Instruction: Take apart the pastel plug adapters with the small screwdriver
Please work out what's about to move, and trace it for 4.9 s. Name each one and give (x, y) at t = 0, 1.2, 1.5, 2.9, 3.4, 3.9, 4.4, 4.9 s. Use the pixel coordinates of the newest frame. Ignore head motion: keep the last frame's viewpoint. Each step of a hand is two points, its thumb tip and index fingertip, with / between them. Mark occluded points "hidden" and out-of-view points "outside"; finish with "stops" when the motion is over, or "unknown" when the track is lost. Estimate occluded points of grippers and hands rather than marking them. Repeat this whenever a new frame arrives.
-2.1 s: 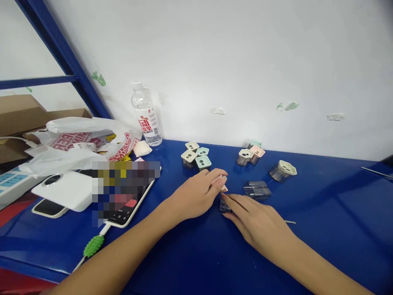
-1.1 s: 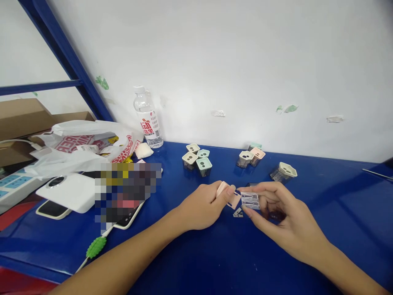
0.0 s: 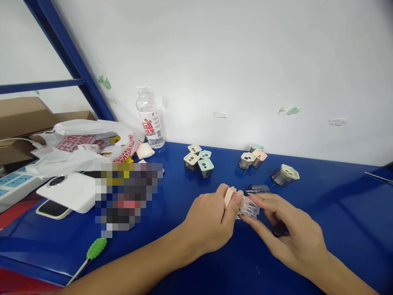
pink adapter faceplate: (231, 197) (238, 196) (240, 197) (231, 198) (224, 206) stops
clear plastic insert: (248, 207) (247, 208) (249, 206) (238, 199) (229, 206) (229, 209) hidden hidden
small screwdriver with red and purple handle: (278, 229) (276, 215) (276, 213) (279, 202) (278, 202) (268, 206) (268, 205) (275, 202)
left hand: (241, 194)/(235, 207) (246, 202)/(240, 196) (243, 205)/(240, 196) (236, 211)/(236, 191) (226, 213)/(233, 203) (229, 216)/(238, 209) (241, 217)/(237, 217) (237, 212)/(237, 216)
right hand: (251, 215)/(250, 202) (251, 207)/(256, 223) (250, 206)/(256, 224) (260, 200)/(249, 196) (279, 189)/(275, 206) (268, 197)/(264, 210) (268, 196)/(262, 208) (280, 190)/(270, 202)

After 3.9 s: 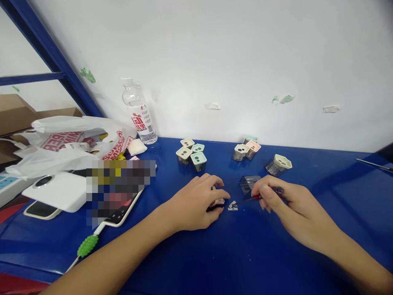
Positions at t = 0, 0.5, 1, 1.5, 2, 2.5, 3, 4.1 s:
pink adapter faceplate: (214, 199) (214, 199) (214, 198) (214, 198) (214, 198) (214, 198) (214, 198) (207, 181)
clear plastic insert: (220, 202) hidden hidden hidden hidden (218, 199) (218, 199) (213, 184)
small screwdriver with red and purple handle: (259, 196) (258, 196) (265, 192) (263, 193) (263, 192) (263, 190) (254, 189) (258, 191)
small metal plate: (232, 204) (232, 204) (232, 202) (231, 198) (232, 196) (225, 181) (216, 164) hidden
left hand: (221, 208)/(230, 200) (232, 209)/(230, 208) (229, 204)/(230, 208) (229, 200)/(230, 205) (230, 200)/(231, 204) (225, 185)/(227, 190) (213, 171)/(219, 172) (212, 194)/(215, 180)
right hand: (257, 187)/(255, 200) (257, 186)/(253, 198) (269, 180)/(261, 193) (266, 182)/(260, 195) (269, 182)/(260, 194) (267, 190)/(259, 190) (251, 194)/(242, 183) (258, 194)/(254, 192)

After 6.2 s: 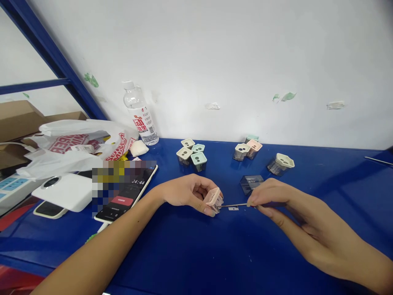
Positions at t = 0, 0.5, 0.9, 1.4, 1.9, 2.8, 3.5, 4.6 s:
small screwdriver with red and purple handle: (255, 204) (254, 199) (257, 200) (256, 205) (253, 204) (251, 207) (272, 194) (257, 194)
left hand: (213, 219)/(221, 202) (219, 219)/(222, 197) (223, 217)/(222, 199) (225, 219)/(225, 201) (225, 218)/(225, 202) (225, 220)/(226, 202) (228, 217)/(226, 197) (223, 213)/(222, 199)
right hand: (265, 210)/(252, 205) (257, 199)/(252, 196) (262, 204)/(257, 199) (265, 207)/(265, 194) (258, 208)/(248, 188) (264, 213)/(251, 181) (274, 190)/(269, 178) (261, 192)/(254, 180)

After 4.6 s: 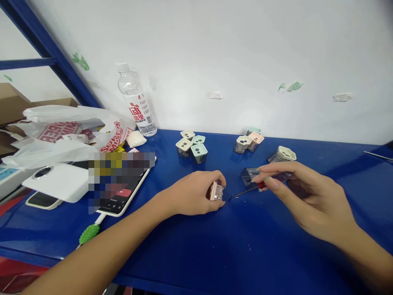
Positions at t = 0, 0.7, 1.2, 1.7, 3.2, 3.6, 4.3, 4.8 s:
clear plastic insert: (219, 193) (224, 199) (226, 198) (226, 196) (227, 193) (227, 193) (225, 192) (224, 192)
small screwdriver with red and purple handle: (261, 185) (261, 189) (262, 191) (263, 190) (272, 190) (270, 193) (272, 186) (262, 186)
left hand: (223, 204)/(223, 191) (233, 213)/(229, 198) (237, 214)/(232, 198) (238, 210)/(233, 198) (231, 202)/(233, 198) (226, 202)/(234, 198) (222, 192)/(231, 195) (223, 192)/(230, 195)
right hand: (264, 183)/(258, 171) (266, 190)/(261, 175) (266, 192)/(262, 178) (271, 191)/(267, 177) (279, 192)/(276, 176) (276, 194)/(273, 180) (274, 183)/(269, 170) (263, 182)/(257, 171)

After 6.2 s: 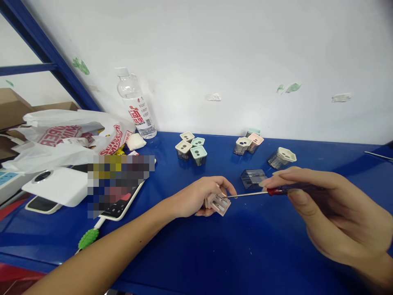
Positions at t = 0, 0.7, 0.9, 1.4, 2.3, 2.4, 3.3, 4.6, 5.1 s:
pink adapter faceplate: (214, 201) (214, 202) (214, 202) (214, 203) (220, 205) (221, 205) (219, 206) (219, 209) (220, 190)
clear plastic insert: (223, 205) (223, 206) (223, 207) (223, 208) (224, 211) (225, 211) (223, 210) (223, 211) (224, 195)
small screwdriver with red and purple handle: (274, 192) (272, 194) (272, 194) (272, 194) (263, 203) (262, 200) (261, 205) (255, 213) (307, 163)
left hand: (227, 193)/(235, 196) (227, 194)/(235, 197) (228, 196)/(235, 197) (228, 196)/(236, 198) (230, 200)/(236, 203) (230, 199)/(235, 203) (229, 197)/(234, 204) (227, 198)/(234, 205) (230, 182)/(229, 187)
right hand: (283, 194)/(280, 173) (285, 195)/(277, 179) (284, 195)/(277, 176) (285, 194)/(277, 175) (273, 211)/(267, 171) (273, 203)/(269, 165) (273, 212)/(256, 192) (271, 217)/(260, 187) (310, 161)/(300, 137)

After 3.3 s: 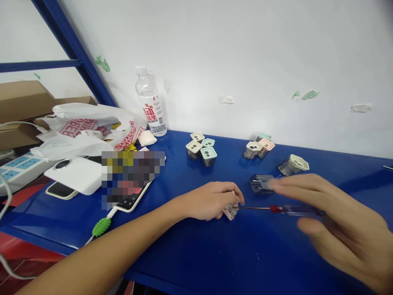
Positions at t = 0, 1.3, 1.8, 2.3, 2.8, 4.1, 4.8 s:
pink adapter faceplate: (228, 206) (228, 209) (230, 191) (229, 183) (236, 187) (241, 191) (238, 190)
clear plastic insert: (232, 211) (232, 212) (234, 196) (237, 186) (245, 192) (250, 192) hidden
dark translucent adapter shell: (262, 184) (262, 184) (262, 184) (254, 189) (255, 196) (259, 198) (254, 196)
small screwdriver with red and purple handle: (276, 209) (271, 216) (326, 171) (273, 194) (269, 203) (274, 208) (280, 207)
left hand: (239, 199)/(243, 206) (237, 200)/(243, 208) (241, 184)/(239, 189) (244, 189)/(240, 180) (251, 196)/(247, 176) (255, 205)/(256, 177) (256, 211)/(247, 179)
right hand: (289, 216)/(272, 195) (286, 221)/(281, 190) (330, 169)/(320, 144) (250, 199)/(251, 186) (249, 198)/(250, 191) (259, 200)/(259, 198) (253, 199)/(250, 187)

